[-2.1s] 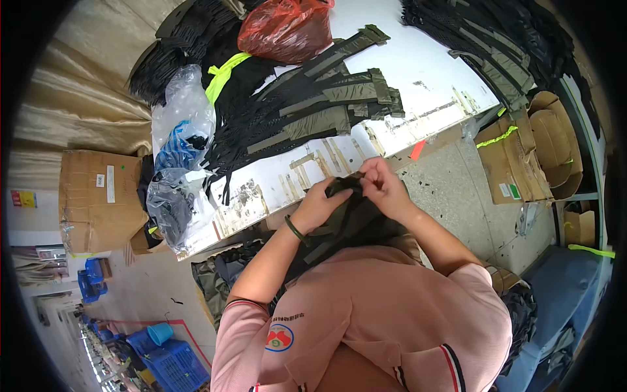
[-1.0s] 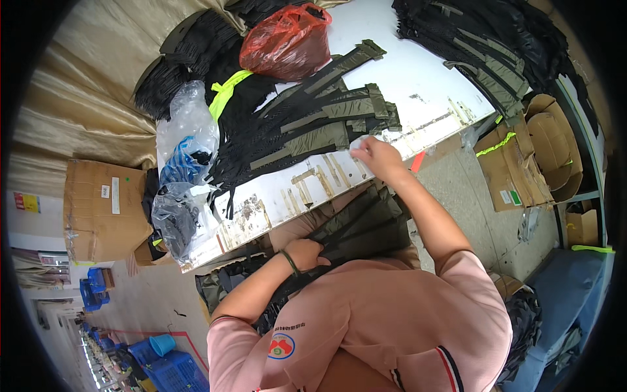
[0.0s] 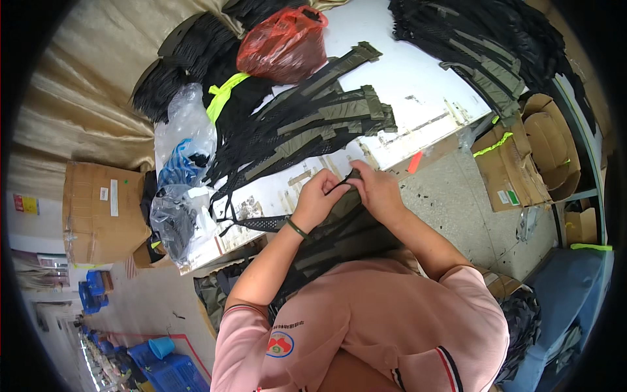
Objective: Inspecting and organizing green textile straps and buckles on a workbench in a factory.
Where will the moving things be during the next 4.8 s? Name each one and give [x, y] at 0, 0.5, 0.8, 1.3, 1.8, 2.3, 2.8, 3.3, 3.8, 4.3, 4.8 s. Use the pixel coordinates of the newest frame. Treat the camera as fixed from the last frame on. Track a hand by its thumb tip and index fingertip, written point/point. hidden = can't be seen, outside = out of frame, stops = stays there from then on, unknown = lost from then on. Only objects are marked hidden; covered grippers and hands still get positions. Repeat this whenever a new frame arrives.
green and black mesh strap: [331, 208] [341, 217] [324, 216] [325, 221] [321, 226] [329, 221] [330, 231] hidden hidden hidden hidden
green and black mesh strap: hidden hidden hidden hidden hidden [295, 144] [302, 141] [323, 138] [316, 137] [295, 167] [302, 174]
left hand: [347, 189]/[338, 189] [351, 207]/[345, 205] [334, 195]/[338, 188] [335, 198]/[337, 190] [332, 191]/[340, 201] [332, 221]/[334, 223] [328, 265]/[322, 257] [345, 228]/[336, 218] [353, 196]/[345, 191] [350, 171]/[352, 159] [355, 172]/[338, 170]
right hand: [356, 184]/[355, 171] [353, 178]/[358, 189] [355, 206]/[342, 201] [350, 207]/[351, 202] [343, 201]/[346, 191] [361, 174]/[366, 173] [375, 114]/[389, 109] [383, 110]/[397, 114] [381, 103]/[392, 106] [376, 157]/[379, 147] [363, 153]/[359, 140]

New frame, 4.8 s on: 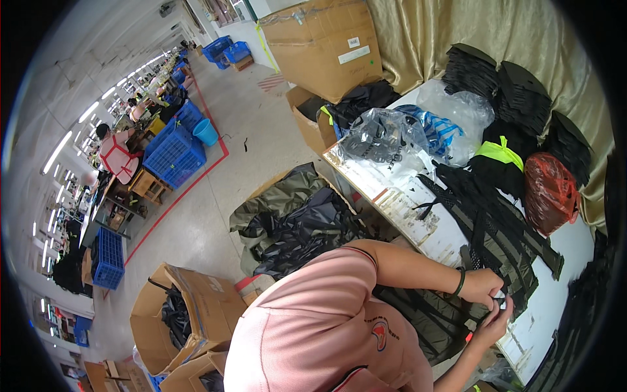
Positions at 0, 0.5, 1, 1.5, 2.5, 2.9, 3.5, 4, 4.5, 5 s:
green and black mesh strap: [477, 265] [474, 315] [464, 300] [471, 297] [433, 313] [419, 305] hidden hidden hidden hidden
green and black mesh strap: hidden hidden hidden hidden hidden [507, 245] [492, 295] [469, 309] [453, 315] [454, 305]
left hand: [490, 309]/[488, 295] [480, 318]/[480, 311] [477, 297]/[482, 299] [478, 303]/[476, 296] [406, 297]/[405, 285] [385, 302]/[388, 289] [497, 302]/[505, 296] [481, 307]/[478, 299] [469, 313]/[468, 305] [475, 293]/[480, 295]
right hand: [501, 308]/[509, 301] [502, 310]/[500, 312] [474, 317]/[476, 311] [483, 309]/[489, 310] [470, 356]/[472, 358] [532, 286]/[538, 294] [494, 319]/[506, 316] [490, 314]/[499, 308] [481, 306]/[475, 312] [469, 319]/[471, 314]

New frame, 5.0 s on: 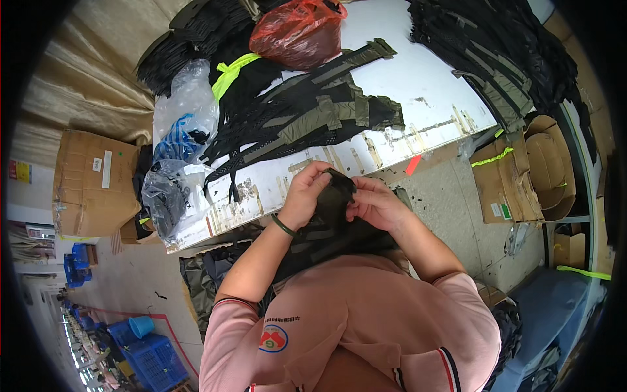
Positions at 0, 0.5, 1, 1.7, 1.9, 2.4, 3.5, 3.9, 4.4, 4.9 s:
green and black mesh strap: [328, 211] [323, 208] [319, 211] [331, 203] [333, 206] [335, 210] [328, 223] hidden hidden hidden
green and black mesh strap: [289, 133] [289, 133] [289, 133] [289, 133] [289, 133] [289, 133] [289, 134] [290, 150] [330, 187] [326, 206]
left hand: [330, 179]/[336, 173] [340, 186]/[343, 188] [329, 176]/[338, 176] [342, 204]/[344, 193] [343, 219]/[346, 203] [339, 219]/[342, 208] [317, 260]/[306, 248] [298, 165]/[290, 136] [340, 173]/[336, 172] [344, 195]/[338, 194]
right hand: [355, 198]/[350, 194] [358, 186]/[362, 182] [371, 172]/[373, 169] [361, 194]/[366, 187] [371, 187]/[376, 176] [370, 209]/[375, 200] [347, 129]/[360, 126] [327, 151]/[338, 144] [349, 170]/[354, 152] [352, 165]/[359, 171]

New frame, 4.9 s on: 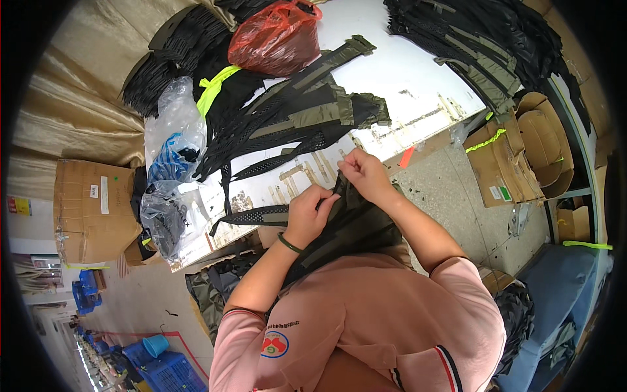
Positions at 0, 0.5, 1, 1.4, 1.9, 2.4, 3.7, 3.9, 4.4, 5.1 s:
green and black mesh strap: [318, 211] [311, 214] [305, 221] [303, 220] [304, 228] [330, 219] hidden hidden hidden hidden
green and black mesh strap: hidden hidden hidden hidden [290, 123] [290, 123] [331, 195] [336, 206] [331, 216] [323, 220]
left hand: [335, 198]/[329, 198] [320, 194]/[322, 189] [314, 196]/[321, 187] [308, 188]/[317, 193] [324, 211]/[329, 201] [323, 251]/[316, 247] [337, 177]/[328, 177] [344, 185]/[335, 186] [331, 202]/[328, 201] [325, 202]/[328, 196]
right hand: [341, 167]/[349, 171] [337, 191]/[333, 194] [333, 201]/[334, 199] [329, 202]/[333, 190] [346, 167]/[353, 161] [381, 167]/[388, 169] [346, 175]/[350, 156] [346, 172]/[348, 166] [340, 182]/[339, 190] [342, 194]/[344, 186]

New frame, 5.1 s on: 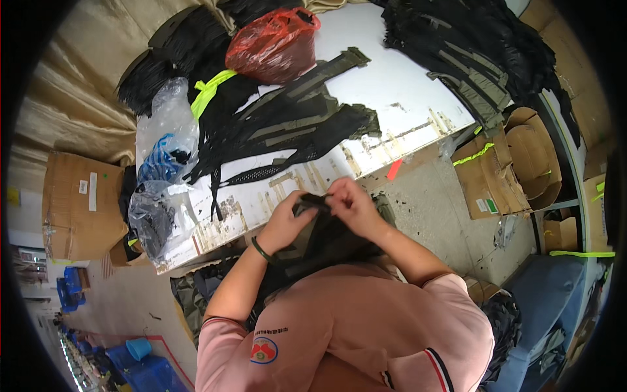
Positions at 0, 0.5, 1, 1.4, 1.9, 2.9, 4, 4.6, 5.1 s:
green and black mesh strap: [312, 227] [303, 227] [314, 229] [311, 241] hidden hidden hidden hidden hidden
green and black mesh strap: [306, 153] [306, 153] [306, 153] [306, 153] [312, 149] [306, 202] [303, 213] stops
left hand: [315, 210]/[318, 204] [311, 195]/[320, 202] [331, 220]/[322, 217] [298, 269]/[284, 265] [301, 224]/[295, 212] [312, 189]/[300, 193] [306, 194]/[312, 184] [301, 185]/[311, 196] [302, 181]/[314, 191]
right hand: [331, 203]/[334, 194] [331, 188]/[332, 186] [326, 186]/[328, 188] [382, 174]/[390, 176] [349, 116]/[356, 105] [319, 184]/[318, 179] [331, 202]/[329, 201] [344, 171]/[346, 178] [322, 186]/[324, 190]

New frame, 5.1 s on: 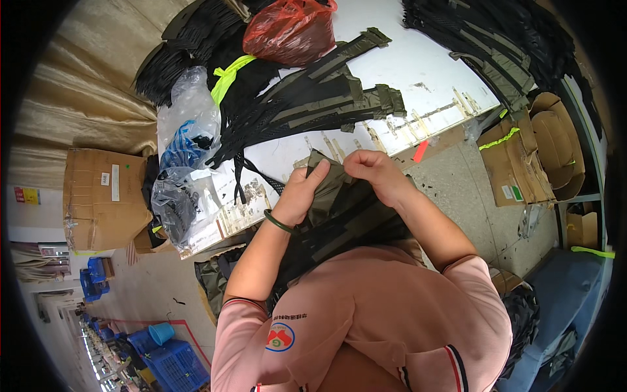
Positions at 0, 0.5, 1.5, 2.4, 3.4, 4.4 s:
green and black mesh strap: [323, 194] [339, 193] [323, 217] hidden hidden hidden
green and black mesh strap: hidden hidden hidden [313, 120] [335, 180] [330, 204]
left hand: [325, 162]/[339, 173] [321, 224]/[322, 216] [289, 110]/[279, 91] [259, 194]/[248, 168] [338, 159]/[339, 158] [337, 184]/[337, 182]
right hand: [346, 167]/[348, 171] [415, 134]/[418, 131] unknown

